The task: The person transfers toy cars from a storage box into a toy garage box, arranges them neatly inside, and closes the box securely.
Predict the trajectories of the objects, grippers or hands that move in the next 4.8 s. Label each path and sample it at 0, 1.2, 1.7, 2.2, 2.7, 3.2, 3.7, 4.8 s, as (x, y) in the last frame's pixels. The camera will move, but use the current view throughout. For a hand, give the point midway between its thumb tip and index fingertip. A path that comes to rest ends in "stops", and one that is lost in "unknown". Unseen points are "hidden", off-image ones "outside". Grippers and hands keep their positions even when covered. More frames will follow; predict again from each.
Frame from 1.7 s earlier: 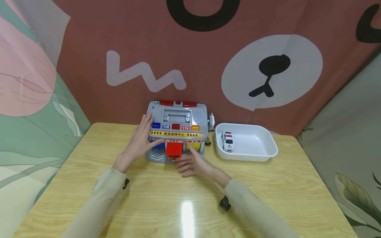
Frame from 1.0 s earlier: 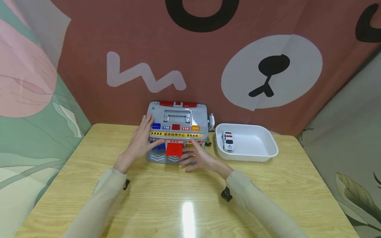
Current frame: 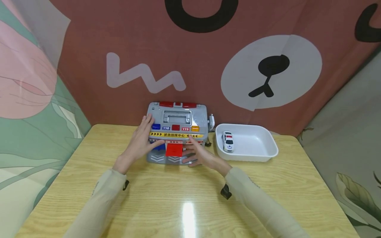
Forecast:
right hand: (187, 142) (194, 144) (195, 136) (183, 136) (172, 133) (172, 135) (174, 132) (171, 134)

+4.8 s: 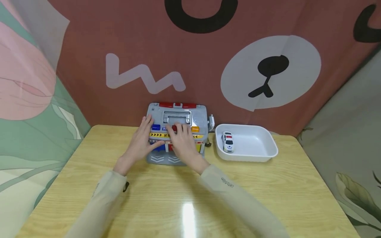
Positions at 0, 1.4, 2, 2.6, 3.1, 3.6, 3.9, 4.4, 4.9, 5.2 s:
right hand: (171, 134) (195, 132) (196, 132) (196, 132) (196, 132) (196, 132) (196, 132) (203, 130) (231, 131) (237, 138)

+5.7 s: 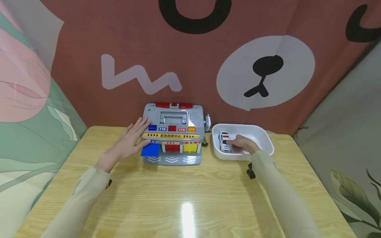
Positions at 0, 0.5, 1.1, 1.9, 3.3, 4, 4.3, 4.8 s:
white toy police car: (224, 141) (224, 141) (225, 139) (225, 140) (182, 166) (156, 164) (152, 164) (152, 160)
right hand: (231, 143) (230, 143) (232, 142) (232, 144) (188, 170) (161, 167) (158, 166) (157, 161)

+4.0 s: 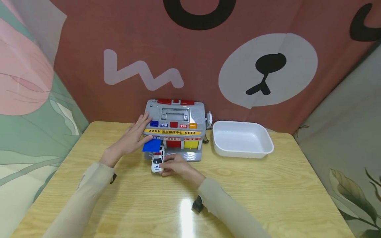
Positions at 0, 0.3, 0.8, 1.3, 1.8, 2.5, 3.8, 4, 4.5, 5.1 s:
right hand: (162, 163) (159, 161) (158, 157) (158, 159) (159, 156) (161, 149) (166, 143) (171, 145) (188, 133) (183, 130)

